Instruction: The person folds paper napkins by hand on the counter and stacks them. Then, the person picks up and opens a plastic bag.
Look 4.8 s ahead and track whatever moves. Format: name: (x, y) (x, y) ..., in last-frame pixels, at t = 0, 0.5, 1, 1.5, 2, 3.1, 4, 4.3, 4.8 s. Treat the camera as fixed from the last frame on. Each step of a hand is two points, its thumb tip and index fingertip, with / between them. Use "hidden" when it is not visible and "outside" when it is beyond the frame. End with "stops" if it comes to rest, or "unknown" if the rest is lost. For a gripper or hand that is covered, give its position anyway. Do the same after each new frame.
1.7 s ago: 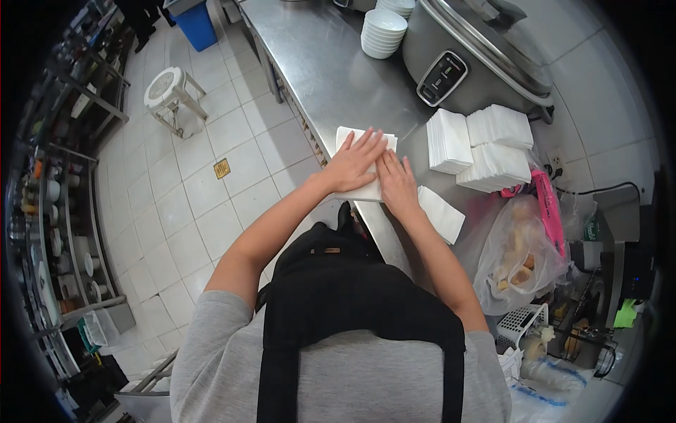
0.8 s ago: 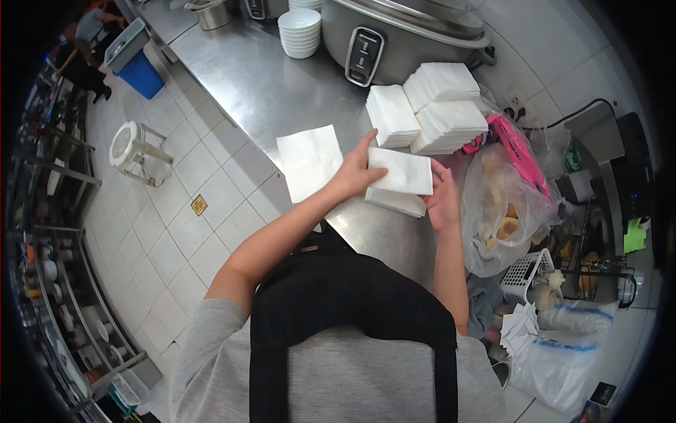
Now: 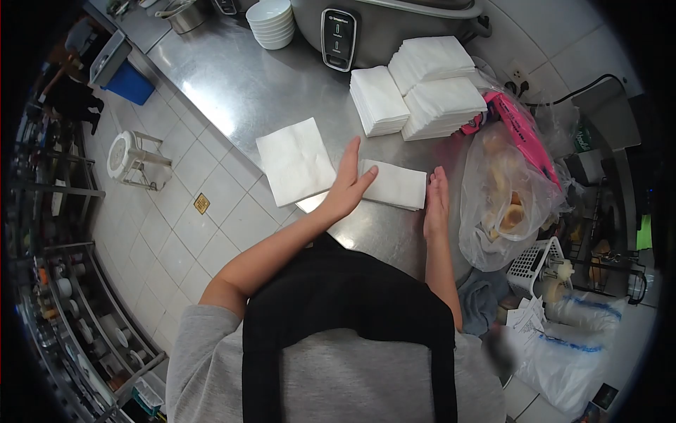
white paper napkin: (394, 184) (395, 185) (391, 184) (395, 187) (392, 186) (408, 181) stops
left hand: (374, 166)/(357, 134) (386, 186)/(388, 146) (369, 207)/(388, 152) (383, 209)/(393, 155) (378, 208)/(382, 161) (281, 173)/(283, 163) (270, 155)/(260, 134) (307, 158)/(287, 130) (281, 197)/(274, 165)
right hand: (424, 182)/(441, 165) (418, 173)/(427, 151) (392, 206)/(400, 152) (394, 184)/(405, 148) (395, 180)/(396, 153) (315, 160)/(316, 153) (304, 136)/(316, 135) (304, 141)/(311, 125) (313, 166)/(304, 147)

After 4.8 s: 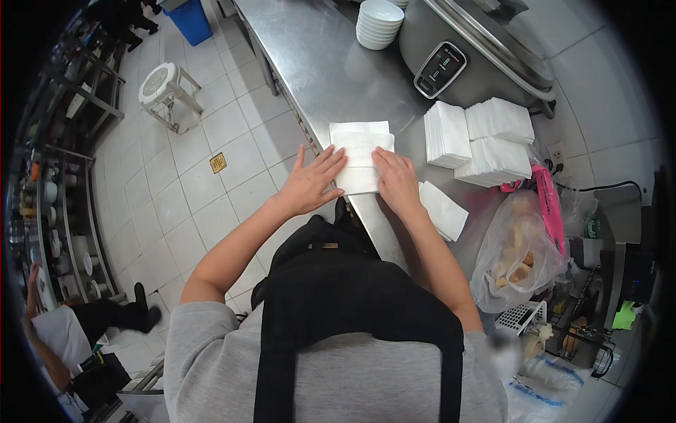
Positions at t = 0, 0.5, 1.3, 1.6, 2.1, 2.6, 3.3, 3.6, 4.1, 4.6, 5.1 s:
white paper napkin: (362, 149) (399, 172) (447, 211) (446, 210) (442, 215) (452, 218) (440, 214) stops
left hand: (341, 186)/(346, 154) (377, 164)/(361, 126) (435, 187)/(425, 161) (438, 214)/(426, 165) (412, 224)/(452, 185) (438, 199)/(426, 171) (431, 219)/(443, 193) (365, 191)/(372, 172) (362, 172)/(361, 168) (349, 160)/(347, 154) (341, 151)/(328, 121)
right hand: (378, 170)/(377, 150) (423, 186)/(432, 168) (463, 214)/(480, 206) (452, 214)/(477, 197) (437, 240)/(455, 191) unknown

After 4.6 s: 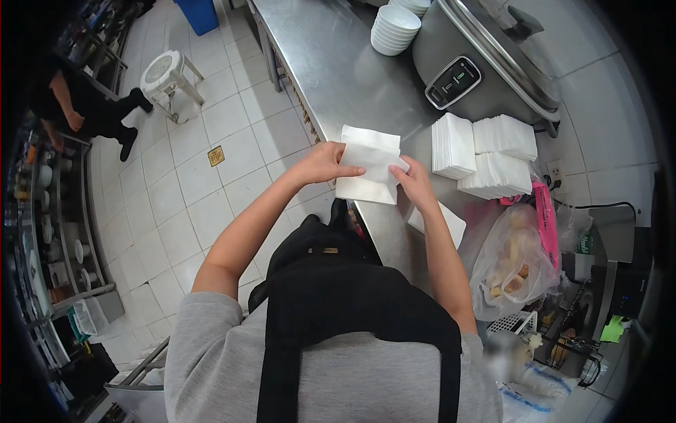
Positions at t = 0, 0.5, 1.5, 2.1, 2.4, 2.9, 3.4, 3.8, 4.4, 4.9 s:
white paper napkin: (371, 159) (370, 154) (374, 153) (368, 153) (424, 193) (455, 224) (453, 226) (461, 231) (448, 225) (448, 225)
left hand: (359, 166)/(357, 160) (351, 155)/(340, 125) (381, 167)/(380, 133) (335, 160)/(336, 151) (405, 182)/(411, 155) (437, 208)/(439, 194) (438, 204)/(430, 179) (447, 219)/(459, 194) (416, 218)/(438, 190) (374, 178)/(373, 170)
right hand: (390, 164)/(387, 161) (387, 149)/(391, 151) (369, 175)/(382, 149) (391, 168)/(386, 155) (443, 197)/(457, 183) (460, 229)/(477, 220) (462, 228)/(472, 220) (458, 221)/(475, 204) (445, 224)/(466, 204) (422, 198)/(427, 174)

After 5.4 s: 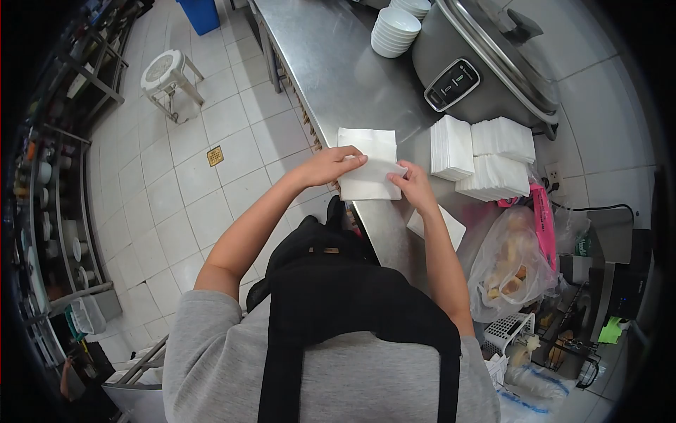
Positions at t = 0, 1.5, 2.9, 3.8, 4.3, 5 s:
white paper napkin: (370, 161) (370, 153) (451, 228) (453, 232) (450, 232) (446, 227)
left hand: (361, 166)/(358, 160) (377, 165)/(373, 133) (437, 211)/(442, 193) (435, 235)/(463, 192) (421, 242)/(452, 204) (382, 195)/(393, 174)
right hand: (386, 178)/(384, 169) (375, 170)/(390, 150) (463, 227)/(483, 216) (445, 246)/(475, 208) (440, 253)/(462, 209) (449, 226)/(471, 201)

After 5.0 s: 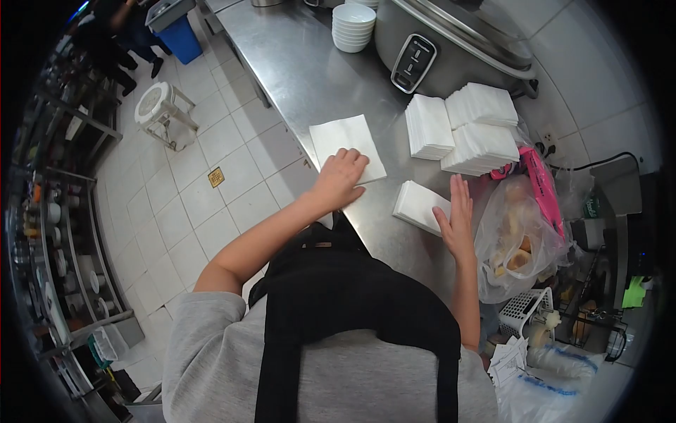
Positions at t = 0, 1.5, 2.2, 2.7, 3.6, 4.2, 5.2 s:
white paper napkin: (348, 146) (342, 149) (340, 147) (343, 147) (344, 153) (346, 167) (430, 208)
left hand: (359, 184)/(366, 161) (328, 161)/(324, 144) (320, 150)/(305, 121) (319, 151)/(314, 125) (336, 185)/(343, 155) (332, 159)/(330, 142) (419, 186)/(407, 159)
right hand: (434, 205)/(453, 174) (362, 143)/(359, 145) (360, 133)/(369, 134) (359, 131)/(368, 133) (367, 169)/(364, 147) (380, 178)/(374, 163) (460, 208)/(465, 198)

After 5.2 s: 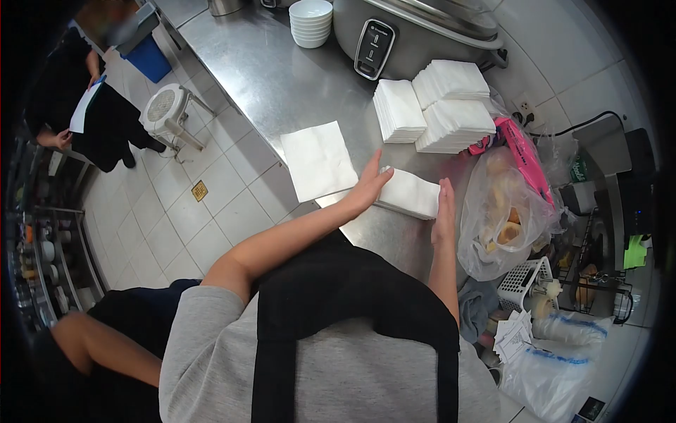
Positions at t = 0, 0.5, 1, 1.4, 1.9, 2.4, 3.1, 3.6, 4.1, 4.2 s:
small stack of folded napkins: (408, 199) (408, 199) (408, 199) (408, 199) (408, 199) (394, 195) (404, 167) (411, 96) stops
left hand: (394, 171)/(379, 146) (407, 188)/(413, 158) (403, 196)/(406, 168) (323, 192)/(326, 168) (324, 191)/(325, 174) (361, 199)/(367, 203) (399, 164)/(387, 149) (399, 90)/(393, 86) (389, 76)/(393, 88) (391, 76)/(399, 86)
right hand: (440, 187)/(445, 177) (419, 184)/(427, 160) (405, 186)/(411, 166) (395, 177)/(398, 152) (366, 178)/(365, 158) (410, 197)/(415, 177) (420, 185)/(427, 170) (430, 173)/(438, 157) (437, 166)/(447, 151) (432, 168)/(444, 152)

